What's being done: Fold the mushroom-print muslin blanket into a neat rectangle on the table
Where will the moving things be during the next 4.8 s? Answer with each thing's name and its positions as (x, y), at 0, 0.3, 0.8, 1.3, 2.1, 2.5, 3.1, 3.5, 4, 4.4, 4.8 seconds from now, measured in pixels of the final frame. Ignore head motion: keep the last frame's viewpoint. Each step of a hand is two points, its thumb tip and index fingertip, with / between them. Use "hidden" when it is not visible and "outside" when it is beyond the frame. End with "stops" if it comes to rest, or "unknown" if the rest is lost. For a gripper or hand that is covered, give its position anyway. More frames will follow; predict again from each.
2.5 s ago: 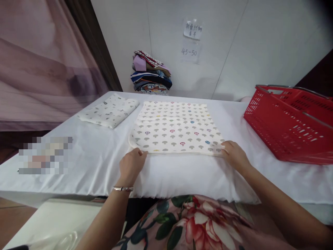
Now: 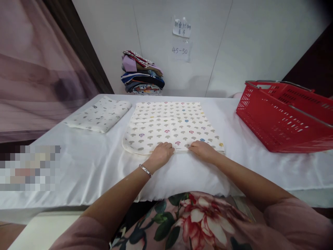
left hand: (172, 151)/(171, 154) (173, 151)/(171, 154) (171, 150)/(172, 153) (172, 152)/(172, 155) (171, 152)/(173, 152) (171, 152)/(173, 152) (169, 153)/(172, 153) (169, 156)/(174, 156) (170, 158)/(172, 155) (130, 154)/(134, 145) (125, 144)/(130, 145)
right hand: (192, 150)/(189, 152) (194, 149)/(189, 151) (194, 149)/(189, 152) (194, 151)/(189, 153) (223, 149)/(222, 148) (224, 147)/(223, 144) (219, 149)/(222, 152) (224, 149)/(227, 151) (190, 157)/(185, 148) (181, 163)/(174, 152) (138, 144)/(137, 145)

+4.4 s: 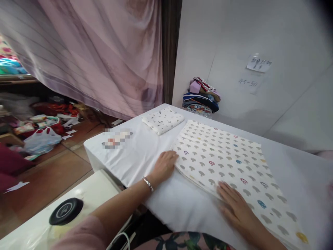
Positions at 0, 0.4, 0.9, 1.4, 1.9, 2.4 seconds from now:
mushroom-print muslin blanket: (225, 159) (226, 155) (225, 153) stops
left hand: (174, 163)/(180, 156) (173, 151)/(175, 154) (174, 150)/(173, 155) (174, 151)/(172, 155) (174, 151)/(171, 155) (169, 152)/(170, 155)
right hand: (222, 208)/(216, 188) (185, 159)/(183, 158) (172, 151)/(174, 155) (175, 151)/(177, 154) (172, 149)/(173, 155) (174, 151)/(176, 154)

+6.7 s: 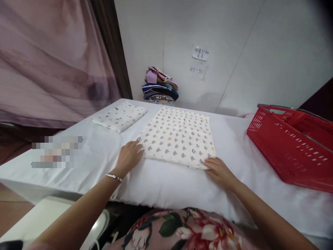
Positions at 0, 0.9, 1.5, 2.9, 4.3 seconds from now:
left hand: (143, 151)/(144, 147) (174, 160)/(175, 161) (175, 160)/(176, 160) (172, 158)/(173, 159) (168, 161)/(174, 164)
right hand: (209, 171)/(203, 165) (193, 162)/(192, 167) (194, 164)/(191, 165) (201, 168)/(193, 165) (217, 170)/(208, 167)

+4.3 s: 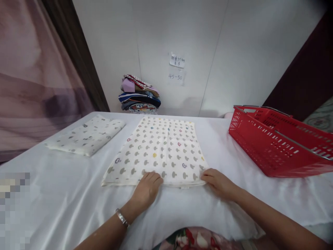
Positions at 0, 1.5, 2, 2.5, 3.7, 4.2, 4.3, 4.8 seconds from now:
mushroom-print muslin blanket: (163, 147) (159, 150) (159, 153) (158, 148) (164, 151) (164, 152) stops
right hand: (209, 182)/(199, 180) (176, 136)/(179, 131) (179, 128)/(183, 125) (157, 151)/(154, 142) (155, 191)/(150, 186) (123, 188)/(121, 186) (119, 188)/(116, 183) (105, 192)/(108, 189)

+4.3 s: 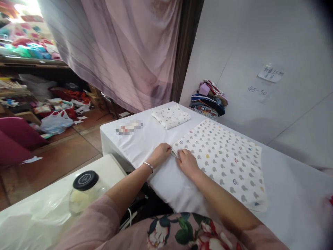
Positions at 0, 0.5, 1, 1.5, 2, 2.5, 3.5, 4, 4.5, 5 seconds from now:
left hand: (169, 150)/(172, 149) (166, 153)/(167, 155) (164, 154)/(165, 155) (165, 154)/(167, 156) (167, 154)/(170, 151) (166, 152)/(168, 152) (170, 155)/(175, 153) (173, 154)/(174, 156) (175, 157)/(178, 157) (180, 161)/(179, 162)
right hand: (179, 158)/(178, 154) (172, 155)/(173, 154) (171, 153)/(171, 154) (172, 152)/(171, 152) (172, 151)/(171, 151) (178, 159)/(176, 155) (195, 172)/(191, 170) (189, 162)/(186, 155) (185, 165)/(184, 160) (188, 158)/(185, 157)

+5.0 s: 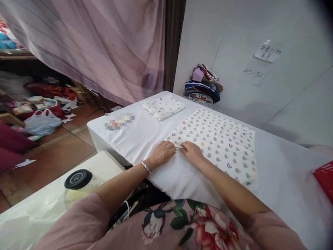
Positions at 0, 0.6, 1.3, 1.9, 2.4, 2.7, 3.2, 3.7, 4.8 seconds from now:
left hand: (175, 152)/(174, 153) (174, 149)/(175, 152) (177, 153)/(175, 155) (173, 154)/(173, 155) (173, 153)/(174, 150) (174, 152)/(176, 152) (172, 152)/(173, 152) (177, 160)/(175, 157) (179, 153)/(179, 152)
right hand: (183, 148)/(180, 148) (182, 150)/(180, 152) (182, 149)/(181, 151) (181, 157)/(177, 153) (182, 154)/(178, 152) (182, 154)/(177, 152) (190, 161)/(186, 160) (190, 158)/(186, 157) (180, 152)/(179, 155)

